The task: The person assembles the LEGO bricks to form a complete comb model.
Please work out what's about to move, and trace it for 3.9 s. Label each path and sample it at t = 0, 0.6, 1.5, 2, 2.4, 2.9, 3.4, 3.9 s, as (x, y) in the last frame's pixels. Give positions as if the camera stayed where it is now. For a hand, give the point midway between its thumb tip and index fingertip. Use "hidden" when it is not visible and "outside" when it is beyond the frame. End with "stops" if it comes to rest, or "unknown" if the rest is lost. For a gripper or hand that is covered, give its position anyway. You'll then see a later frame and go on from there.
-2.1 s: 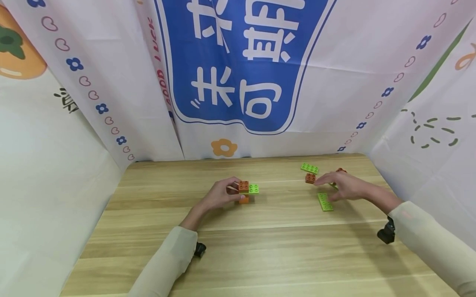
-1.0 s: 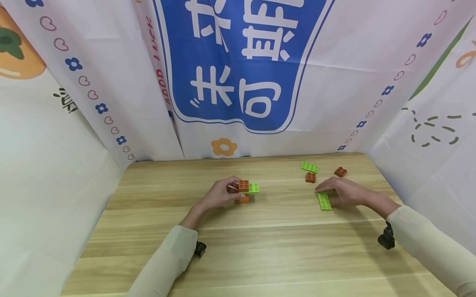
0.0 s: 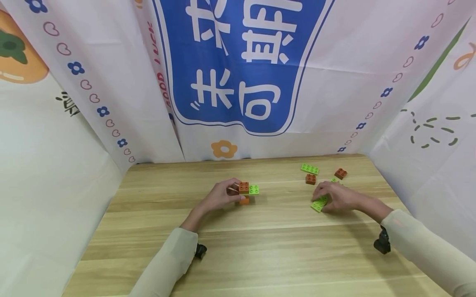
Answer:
lime green 2x4 LEGO plate: (320, 203) (317, 203) (305, 196) (295, 193) (287, 191) (275, 188) (265, 185) (256, 184)
right hand: (310, 206) (307, 206) (294, 198) (285, 195) (276, 193) (265, 190) (255, 187) (246, 186)

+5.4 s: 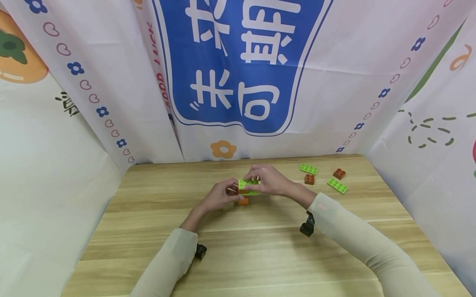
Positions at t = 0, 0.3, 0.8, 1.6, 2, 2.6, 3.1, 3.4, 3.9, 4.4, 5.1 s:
right hand: (237, 185) (237, 186) (236, 186) (236, 185) (236, 185) (237, 185) (247, 179) (256, 177) (273, 176) (287, 175) (299, 177)

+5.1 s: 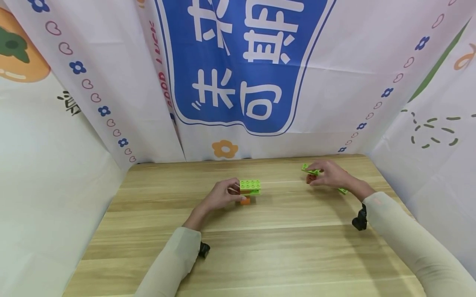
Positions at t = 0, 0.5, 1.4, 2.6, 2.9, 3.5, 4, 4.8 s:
brown 2x2 LEGO brick: (311, 179) (310, 179) (311, 178) (302, 179) (298, 179) (288, 180) (279, 179) (265, 180)
right hand: (301, 177) (305, 179) (305, 180) (296, 179) (292, 180) (282, 180) (272, 180) (258, 181)

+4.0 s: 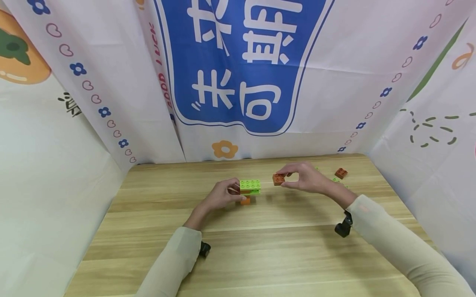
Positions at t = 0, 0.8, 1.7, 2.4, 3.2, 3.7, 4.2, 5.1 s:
brown 2x2 LEGO brick: (279, 179) (265, 179) (251, 179) (246, 180) stops
right hand: (272, 180) (258, 181) (244, 181) (238, 183) (236, 182) (236, 182) (237, 182) (251, 175)

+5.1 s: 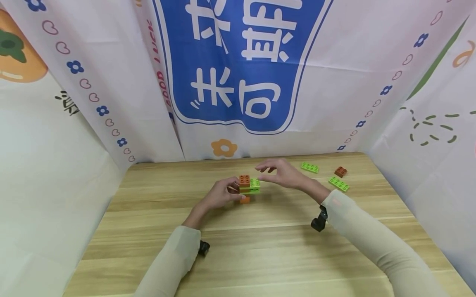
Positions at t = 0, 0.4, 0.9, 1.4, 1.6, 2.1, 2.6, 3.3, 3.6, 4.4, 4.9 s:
right hand: (250, 174) (259, 172) (271, 172) (283, 171) (287, 170) (295, 170) (299, 169) (299, 170) (299, 171) (297, 174) (294, 174)

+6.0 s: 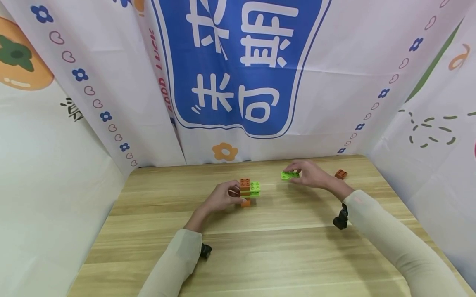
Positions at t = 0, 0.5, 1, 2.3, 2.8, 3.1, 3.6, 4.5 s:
lime green 2x4 LEGO plate: (290, 175) (281, 175) (273, 176) (253, 179) (250, 179) stops
right hand: (280, 177) (271, 178) (262, 179) (242, 182) (239, 183) stops

